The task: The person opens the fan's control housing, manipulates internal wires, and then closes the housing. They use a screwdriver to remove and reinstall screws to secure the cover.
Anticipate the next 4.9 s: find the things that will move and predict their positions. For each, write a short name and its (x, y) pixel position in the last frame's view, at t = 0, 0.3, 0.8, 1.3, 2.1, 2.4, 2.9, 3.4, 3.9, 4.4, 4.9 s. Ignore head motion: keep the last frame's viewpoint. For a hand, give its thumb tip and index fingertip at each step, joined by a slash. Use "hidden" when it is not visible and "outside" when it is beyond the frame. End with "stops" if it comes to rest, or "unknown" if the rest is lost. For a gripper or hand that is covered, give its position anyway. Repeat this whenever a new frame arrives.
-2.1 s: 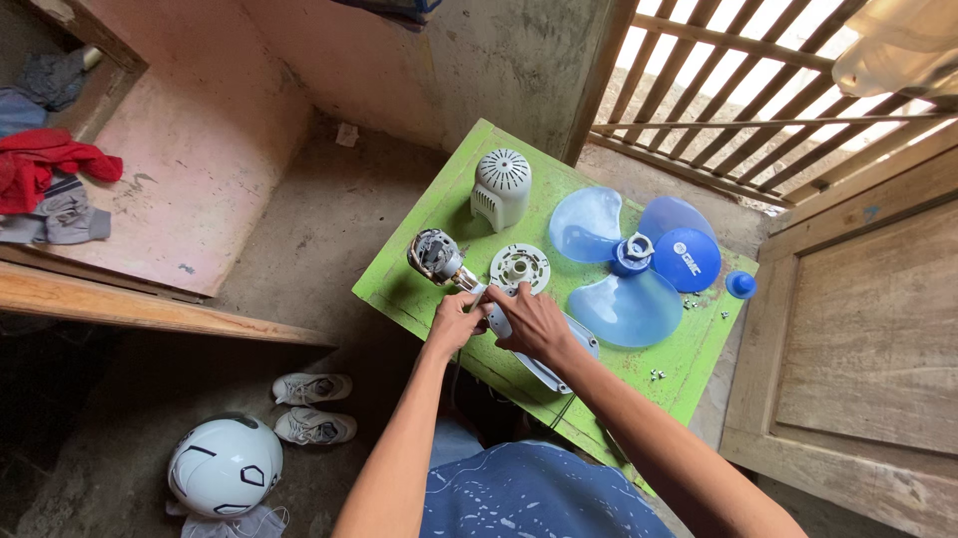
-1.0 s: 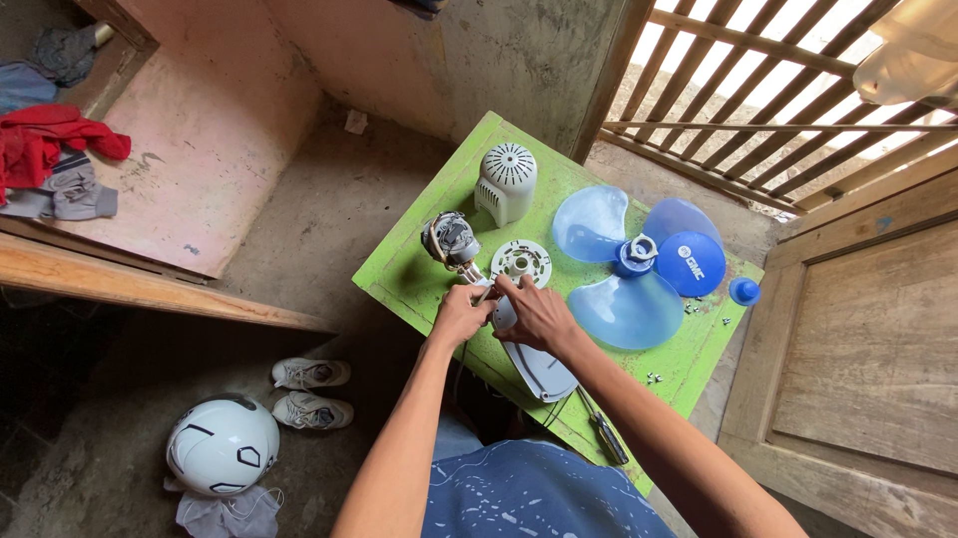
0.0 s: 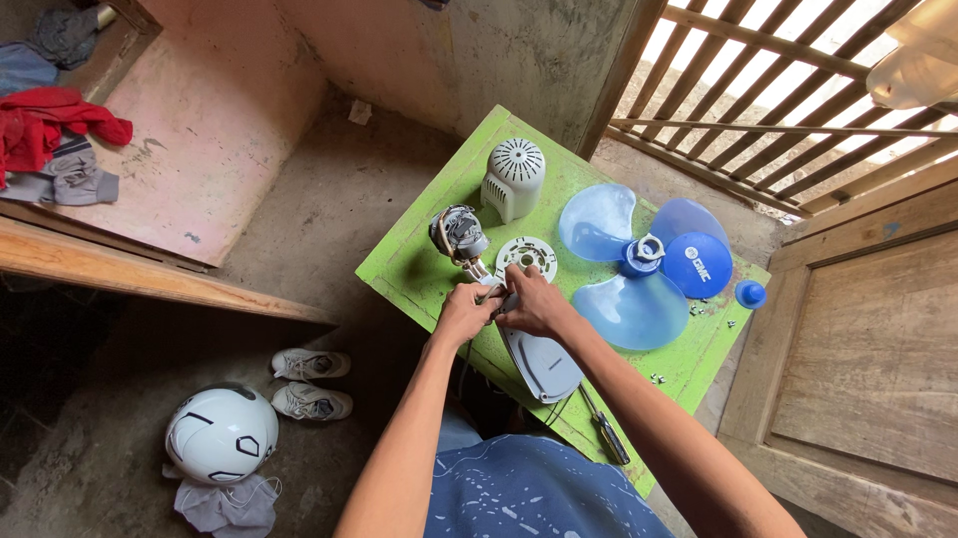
fan body with grey control housing and exposed motor: (531, 348) (533, 349) (533, 347) (526, 334) (530, 332) (521, 334) (517, 325) (519, 328) (526, 328) (530, 329) (527, 320)
black and yellow screwdriver: (605, 429) (605, 429) (605, 429) (605, 429) (605, 429) (605, 429) (605, 429) (605, 429) (605, 429) (605, 429) (634, 399)
left hand: (498, 303)/(500, 293) (499, 302)/(502, 294) (498, 303)/(498, 293) (499, 300)/(497, 292) (501, 306)/(496, 291) (495, 298)/(487, 283) stops
right hand: (501, 321)/(511, 287) (497, 324)/(512, 285) (510, 322)/(512, 288) (517, 301)/(522, 278) (514, 294)/(517, 276) (519, 327)/(551, 292) (516, 385)/(569, 319) (590, 341)/(576, 348) (563, 260)/(572, 258) (585, 284)/(574, 285) (605, 421)/(624, 408)

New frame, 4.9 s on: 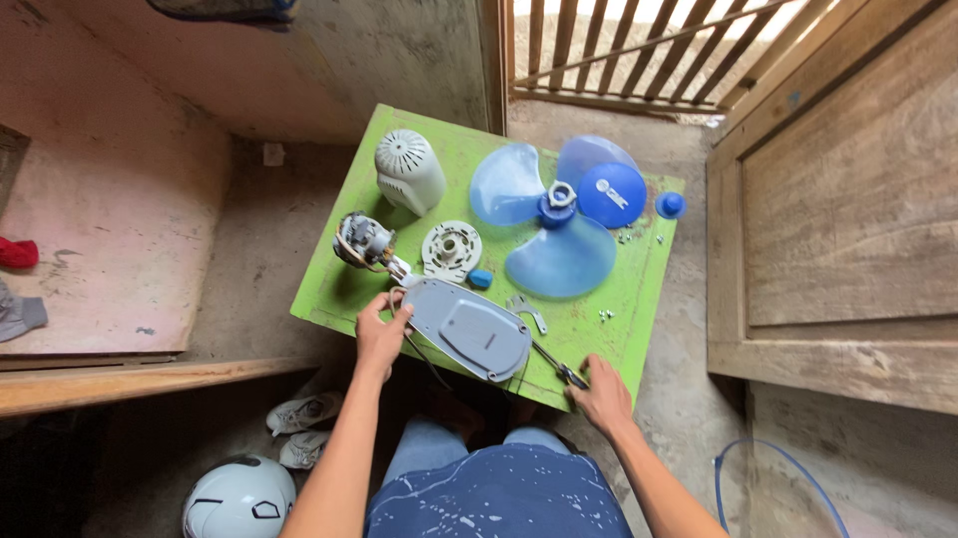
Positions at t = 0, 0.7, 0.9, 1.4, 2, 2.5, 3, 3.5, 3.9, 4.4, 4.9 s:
black and yellow screwdriver: (561, 369) (592, 393) (588, 384) (566, 365) (547, 359) (557, 354) (553, 359) (550, 347) (540, 356) (553, 359) (555, 361)
left hand: (410, 305)/(409, 297) (408, 302)/(399, 289) (410, 308)/(388, 277) (408, 308)/(412, 267) (434, 312)/(423, 277) stops
right hand: (569, 390)/(584, 370) (585, 395)/(603, 390) (580, 385)/(595, 378) (575, 364)/(576, 344) (545, 349)/(567, 348) (553, 352)/(568, 345) (561, 359)/(538, 343) (553, 343)/(562, 343) (559, 353)/(535, 339) (555, 353)/(565, 352) (562, 352)/(568, 345)

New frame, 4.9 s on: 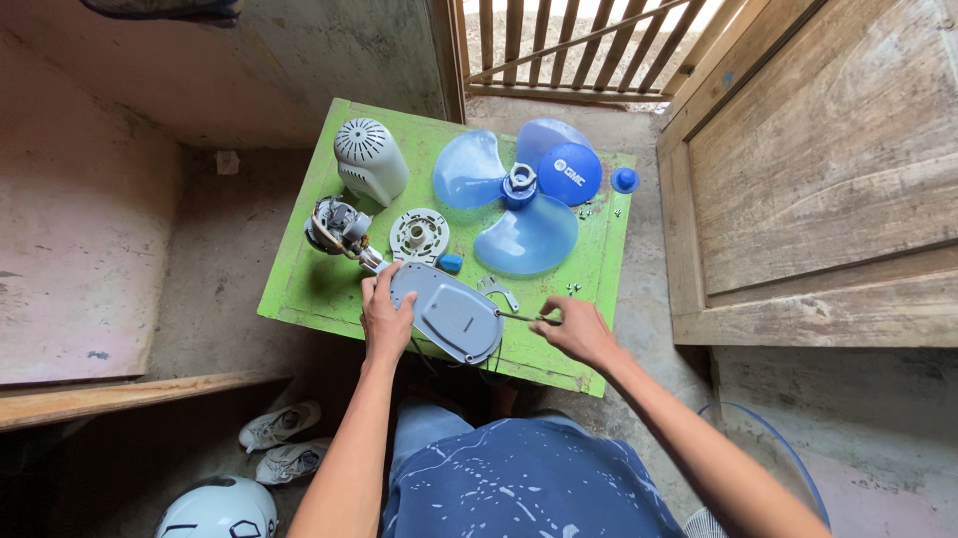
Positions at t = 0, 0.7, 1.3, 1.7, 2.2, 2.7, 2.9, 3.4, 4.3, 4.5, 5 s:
black and yellow screwdriver: (539, 320) (532, 317) (533, 323) (545, 325) (534, 315) (539, 316) (541, 319) (540, 315) (540, 310) (540, 296) (543, 299)
right hand: (543, 322)/(548, 314) (542, 331)/(531, 320) (555, 348)/(542, 335) (549, 317)/(560, 317) (540, 322)/(554, 307) (551, 320)/(554, 300) (563, 307)/(567, 299) (561, 297)/(556, 291) (563, 311)/(554, 291) (558, 280)/(555, 282) (556, 280)/(557, 281)

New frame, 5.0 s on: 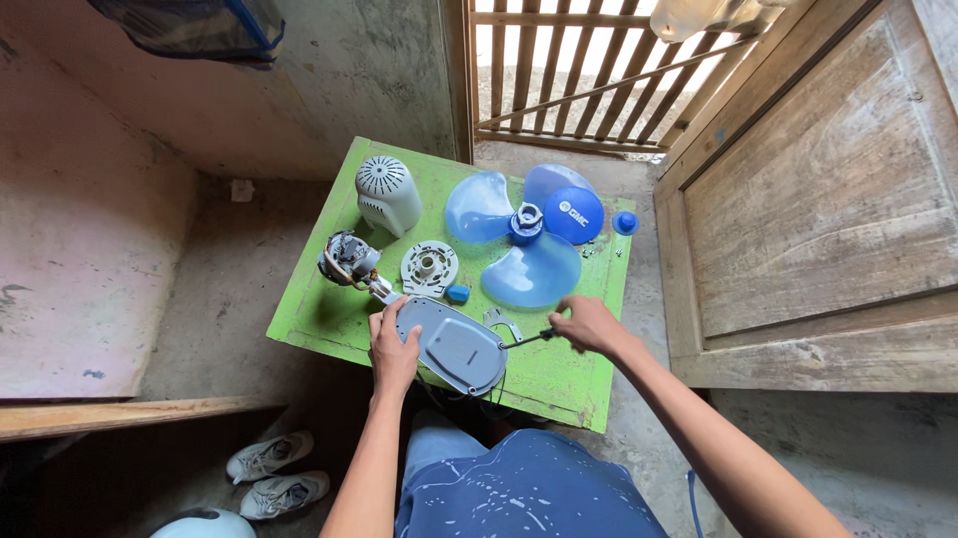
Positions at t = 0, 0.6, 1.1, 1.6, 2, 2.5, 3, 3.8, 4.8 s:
black and yellow screwdriver: (545, 335) (546, 357) (549, 369) (545, 365) (544, 362) (542, 355) (532, 333) (535, 334) (533, 378)
right hand: (557, 318)/(559, 318) (562, 357)/(564, 358) (570, 370)/(568, 371) (558, 371)/(558, 366) (557, 367)/(555, 361) (551, 370)/(554, 354) (543, 323)/(544, 306) (551, 324)/(552, 308) (514, 334)/(519, 335)

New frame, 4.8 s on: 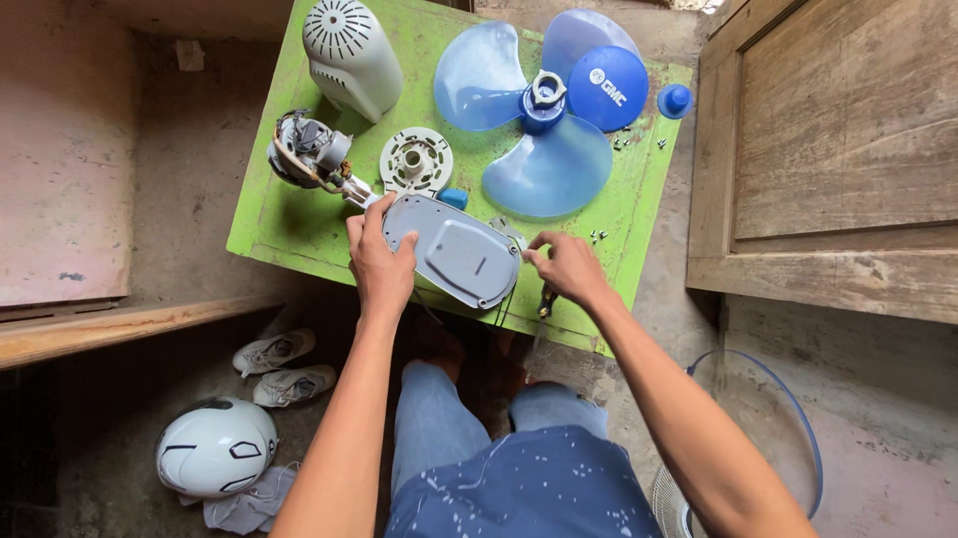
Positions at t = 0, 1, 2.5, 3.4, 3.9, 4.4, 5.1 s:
black and yellow screwdriver: (545, 311) (545, 311) (545, 311) (558, 332) (532, 357) (522, 362) (497, 350)
small metal screw: (522, 254) (541, 257) (605, 279) (597, 281) stops
left hand: (413, 236)/(390, 195) (414, 239)/(391, 198) (410, 243)/(388, 197) (408, 244)/(386, 202) (406, 246)/(382, 204) (406, 248)/(381, 205) (414, 263)/(381, 203)
right hand: (526, 252)/(531, 252) (543, 260)/(546, 256) (609, 279)/(611, 271) (573, 323)/(560, 303) (548, 360)/(558, 347) (538, 356)/(549, 345) (521, 324)/(529, 327)

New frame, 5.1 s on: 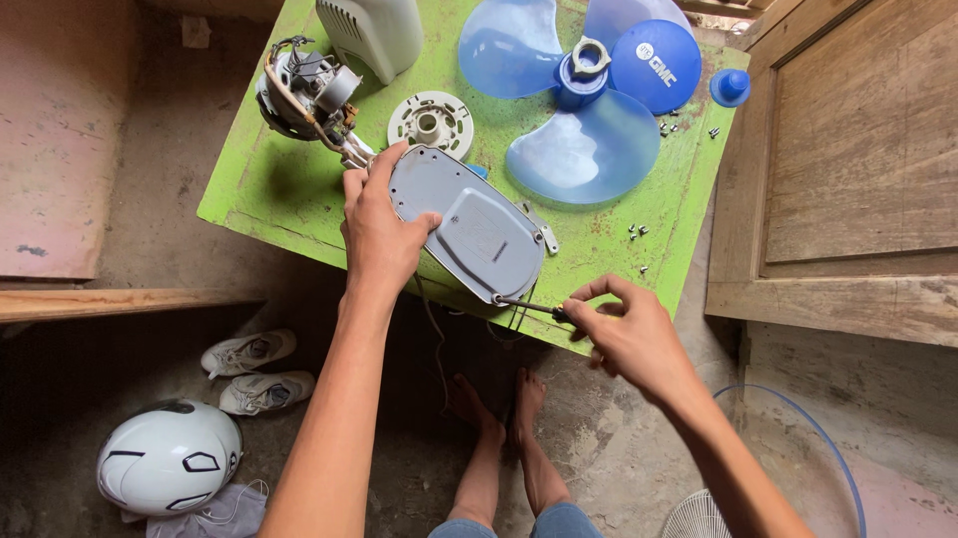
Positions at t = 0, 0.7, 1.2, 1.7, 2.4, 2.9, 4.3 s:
black and yellow screwdriver: (563, 312) (555, 301) (564, 334) (550, 315) (562, 310) (562, 308) (556, 321)
right hand: (566, 305)/(572, 312) (591, 310)/(555, 291) (569, 332)/(577, 330) (563, 329)/(561, 312) (569, 318)/(579, 313) (566, 312)/(586, 297) (577, 343)/(547, 297)

